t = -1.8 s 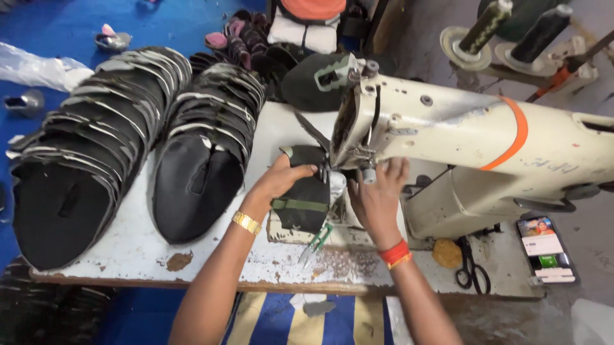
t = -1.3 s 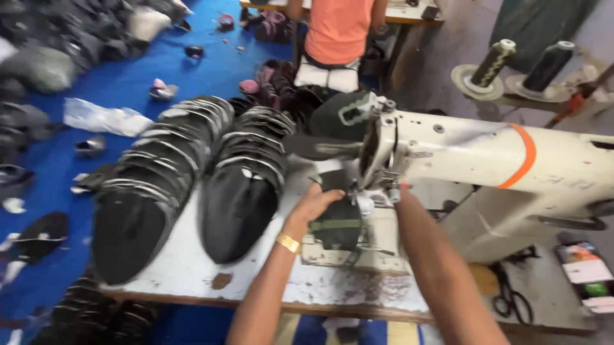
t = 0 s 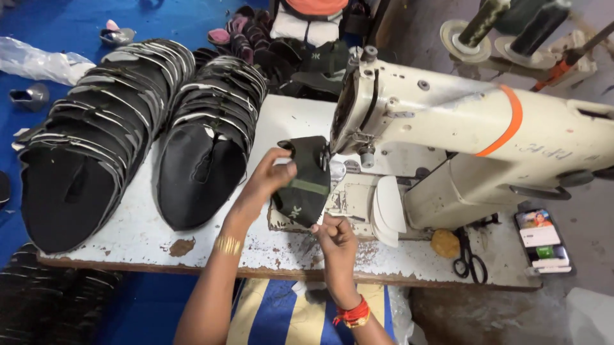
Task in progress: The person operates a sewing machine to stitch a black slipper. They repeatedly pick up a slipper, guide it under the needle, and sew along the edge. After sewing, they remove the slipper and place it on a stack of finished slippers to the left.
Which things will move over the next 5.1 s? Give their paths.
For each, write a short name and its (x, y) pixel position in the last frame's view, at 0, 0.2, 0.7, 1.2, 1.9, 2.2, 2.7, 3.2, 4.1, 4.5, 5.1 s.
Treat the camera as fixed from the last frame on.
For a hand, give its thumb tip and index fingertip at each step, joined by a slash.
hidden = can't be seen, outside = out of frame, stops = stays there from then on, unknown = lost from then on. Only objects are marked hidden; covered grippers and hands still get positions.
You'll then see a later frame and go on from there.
black slipper upper with green trim: (305, 182) (307, 181) (306, 177) (306, 165) (311, 159) stops
black slipper upper with green trim: (200, 172) (200, 172) (200, 172) (200, 172) (200, 172) (200, 172) (196, 177) (252, 192) (243, 244) (249, 237) (259, 230)
white heel stiffener piece: (390, 203) (390, 203) (390, 203) (390, 203) (388, 195) (385, 188) (382, 198) (285, 237) (284, 295) (273, 217) hidden
left hand: (296, 168)/(290, 157) (314, 206)/(293, 149) (308, 193)/(294, 149) (313, 159)/(289, 119) (298, 151)/(275, 128) (184, 192)/(143, 190) (162, 200)/(152, 207) (218, 255)/(218, 236) (223, 249)/(233, 229) (239, 244)/(246, 225) (252, 235)/(256, 217)
right hand: (317, 225)/(320, 219) (318, 225)/(322, 220) (312, 219)/(318, 205) (324, 189)/(328, 180) (386, 203)/(395, 199) (386, 206)/(396, 193) (383, 209)/(393, 204) (290, 243)/(276, 231) (300, 284)/(290, 279) (284, 236)/(280, 205) (272, 256)/(276, 214)

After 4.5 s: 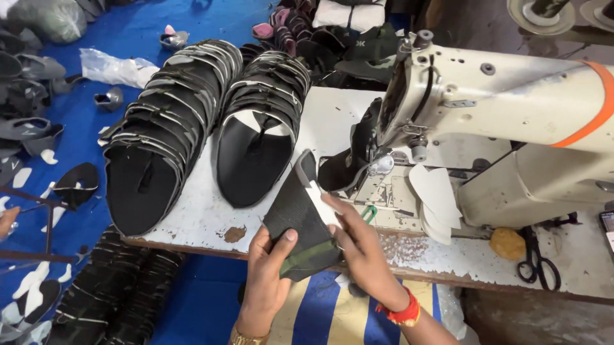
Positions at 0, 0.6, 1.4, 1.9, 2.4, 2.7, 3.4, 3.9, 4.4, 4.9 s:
black slipper upper with green trim: (355, 151) (355, 151) (355, 151) (355, 132) (356, 118) outside (351, 72) stops
black slipper upper with green trim: (300, 225) (309, 219) (358, 182) (344, 169) (342, 170) (341, 173) (347, 182) (348, 175) (345, 153) (352, 152)
left hand: (293, 233)/(298, 214) (304, 224)/(307, 206) (365, 165)/(362, 147) (355, 152)/(359, 138) (349, 154)/(349, 139) (347, 156)/(348, 146) (355, 196)/(332, 153) (351, 190)/(346, 154) (357, 137)/(338, 107) (368, 126)/(356, 80)
right hand: (336, 226)/(330, 194) (325, 245)/(327, 203) (377, 205)/(384, 174) (362, 194)/(372, 168) (387, 129)/(388, 112) (416, 68)/(438, 36) (368, 222)/(368, 215) (354, 221)/(363, 202) (366, 179)/(371, 166) (422, 190)/(436, 172)

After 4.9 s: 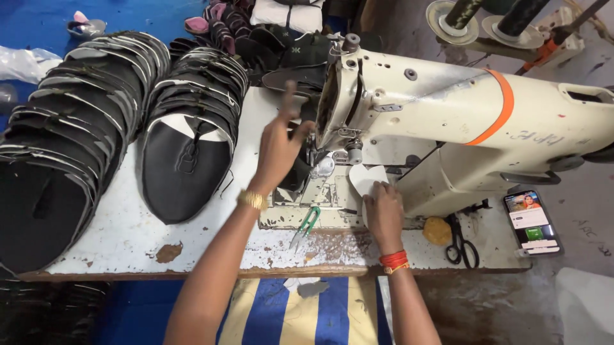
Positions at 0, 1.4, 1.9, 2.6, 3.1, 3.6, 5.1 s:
black slipper upper with green trim: (297, 163) (300, 149) (300, 149) (300, 149) (300, 149) (300, 149) (313, 93)
black slipper upper with green trim: (186, 167) (226, 187) (229, 229) (249, 231) (257, 234) (292, 201) (285, 177)
white heel stiffener piece: (367, 184) (220, 229) (241, 294) (266, 209) hidden hidden hidden
left hand: (311, 137)/(297, 91) (226, 274)/(217, 261) (186, 241)/(203, 224) (238, 235)/(245, 217) (242, 225)/(256, 210) (298, 187)/(295, 167) (292, 159)/(295, 138)
right hand: (366, 199)/(378, 181) (241, 231)/(230, 220) (265, 284)/(257, 282) (279, 235)/(270, 203) (275, 257)/(274, 214) (314, 227)/(319, 193) (353, 92)/(363, 74)

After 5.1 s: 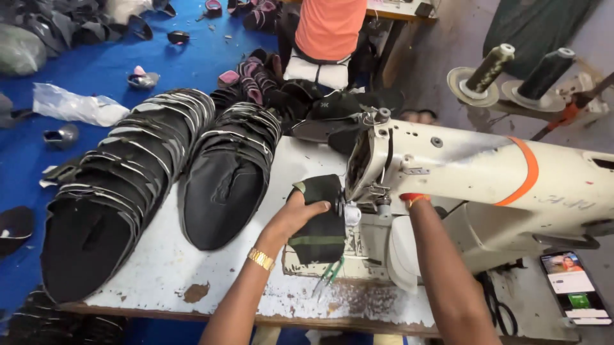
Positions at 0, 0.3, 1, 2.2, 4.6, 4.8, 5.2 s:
black slipper upper with green trim: (347, 140) (343, 118) (346, 153) (346, 153) (346, 153) (346, 153) (356, 130)
black slipper upper with green trim: (318, 218) (319, 216) (322, 223) (322, 212) (319, 192) stops
left hand: (327, 203)/(330, 182) (329, 202)/(334, 188) (330, 205)/(332, 191) (320, 215)/(311, 184) (294, 228)/(269, 201) (282, 243)/(261, 212) (274, 246)/(260, 223)
right hand: (385, 139)/(396, 123) (375, 156)/(386, 140) (342, 261)/(341, 252) (551, 244)/(554, 236) unknown

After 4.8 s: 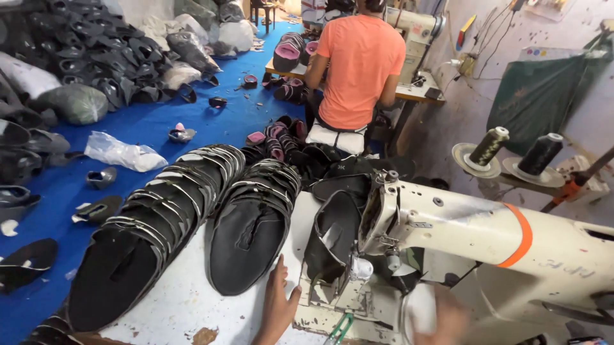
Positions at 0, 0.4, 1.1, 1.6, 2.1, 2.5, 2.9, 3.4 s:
black slipper upper with green trim: (399, 268) (371, 183) (358, 186) stops
left hand: (297, 287)/(279, 254) (289, 290)/(277, 265) (281, 286)/(272, 264) (283, 289)/(277, 266) (286, 292)/(281, 269) (290, 291)/(286, 270) (293, 289)/(289, 268) (299, 284)/(294, 262)
right hand: (388, 334)/(407, 303) (370, 264)/(377, 245) (367, 255)/(361, 263) (378, 264)/(374, 262) (381, 266)/(381, 259) (388, 266)/(382, 259) (403, 265)/(402, 248) (383, 253)/(381, 254)

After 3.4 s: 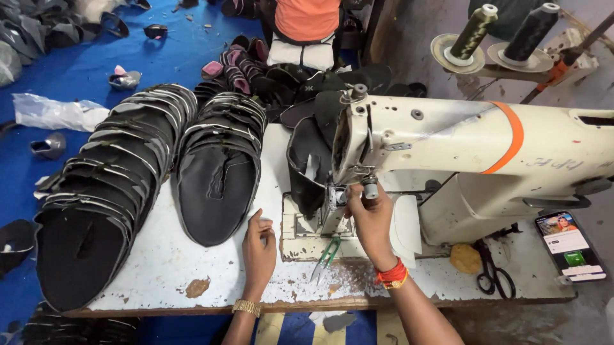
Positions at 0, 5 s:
left hand: (271, 231)/(262, 210) (374, 308)/(376, 302)
right hand: (352, 189)/(350, 191) (406, 320)/(409, 305)

